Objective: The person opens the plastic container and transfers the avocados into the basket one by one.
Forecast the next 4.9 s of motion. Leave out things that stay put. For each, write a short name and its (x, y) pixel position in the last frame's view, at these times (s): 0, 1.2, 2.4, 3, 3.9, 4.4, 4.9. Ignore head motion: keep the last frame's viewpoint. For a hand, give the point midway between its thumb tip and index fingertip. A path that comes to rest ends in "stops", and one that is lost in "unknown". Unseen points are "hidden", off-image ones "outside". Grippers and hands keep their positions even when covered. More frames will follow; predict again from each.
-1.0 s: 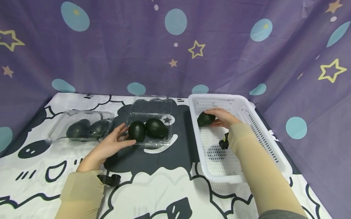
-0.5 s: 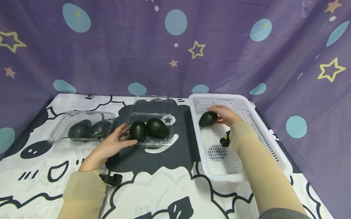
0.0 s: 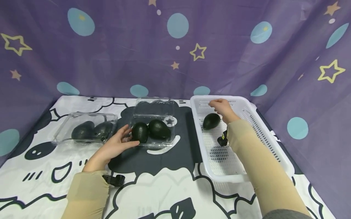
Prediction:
right hand: (205, 103) (178, 90) (155, 102) (152, 111) (149, 124) (149, 127) (148, 130)

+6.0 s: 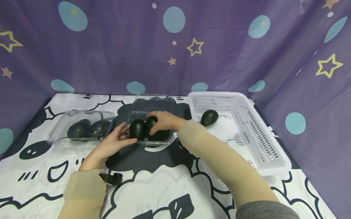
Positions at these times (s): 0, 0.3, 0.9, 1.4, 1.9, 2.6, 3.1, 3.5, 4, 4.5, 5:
dark green avocado: (157, 128) (155, 120) (158, 113) (162, 104) (173, 99) (193, 95) (206, 96) (215, 99) (223, 104) (226, 109) (227, 114)
right hand: (144, 124) (145, 115) (147, 108) (154, 98) (165, 93) (186, 89) (199, 89) (208, 92) (215, 97) (219, 102) (219, 107)

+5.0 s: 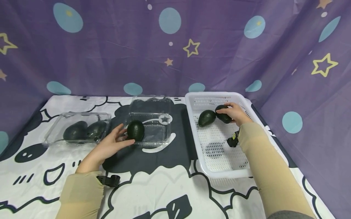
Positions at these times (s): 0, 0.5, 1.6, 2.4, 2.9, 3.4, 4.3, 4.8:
right hand: (216, 108) (217, 112) (215, 114) (212, 103) (203, 96) (199, 90) (183, 86) (167, 89)

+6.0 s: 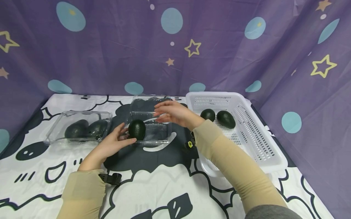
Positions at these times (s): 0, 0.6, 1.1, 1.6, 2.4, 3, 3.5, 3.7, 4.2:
right hand: (152, 108) (146, 115) (141, 118) (137, 121) (133, 124) (132, 124) stops

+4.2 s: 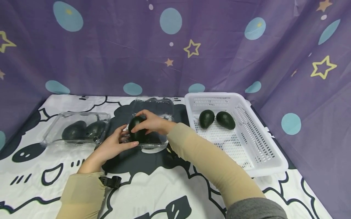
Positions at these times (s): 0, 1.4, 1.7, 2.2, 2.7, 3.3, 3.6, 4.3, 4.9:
dark green avocado: (138, 128) (160, 87) (175, 87) (194, 96) (205, 106) (209, 114) (211, 118) (213, 124) (209, 129)
clear plastic clamshell container: (149, 126) (152, 118) stops
left hand: (128, 132) (129, 130) (129, 130) (129, 130) (130, 132) (125, 131) (120, 128) (95, 114) (64, 117)
right hand: (130, 123) (159, 79) (175, 78) (192, 88) (203, 99) (207, 107) (209, 111) (208, 117) (204, 122)

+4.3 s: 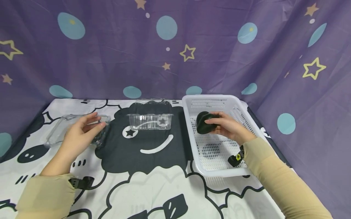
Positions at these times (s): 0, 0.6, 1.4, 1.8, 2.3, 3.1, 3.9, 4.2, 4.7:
dark green avocado: (208, 124) (204, 130) (205, 133) (206, 134) (205, 136) (205, 137) (213, 140) stops
left hand: (95, 116) (66, 119) (51, 127) (50, 131) (52, 133) stops
right hand: (204, 118) (200, 123) (200, 127) (200, 128) (200, 130) (200, 131) (201, 120) (197, 116) (182, 109)

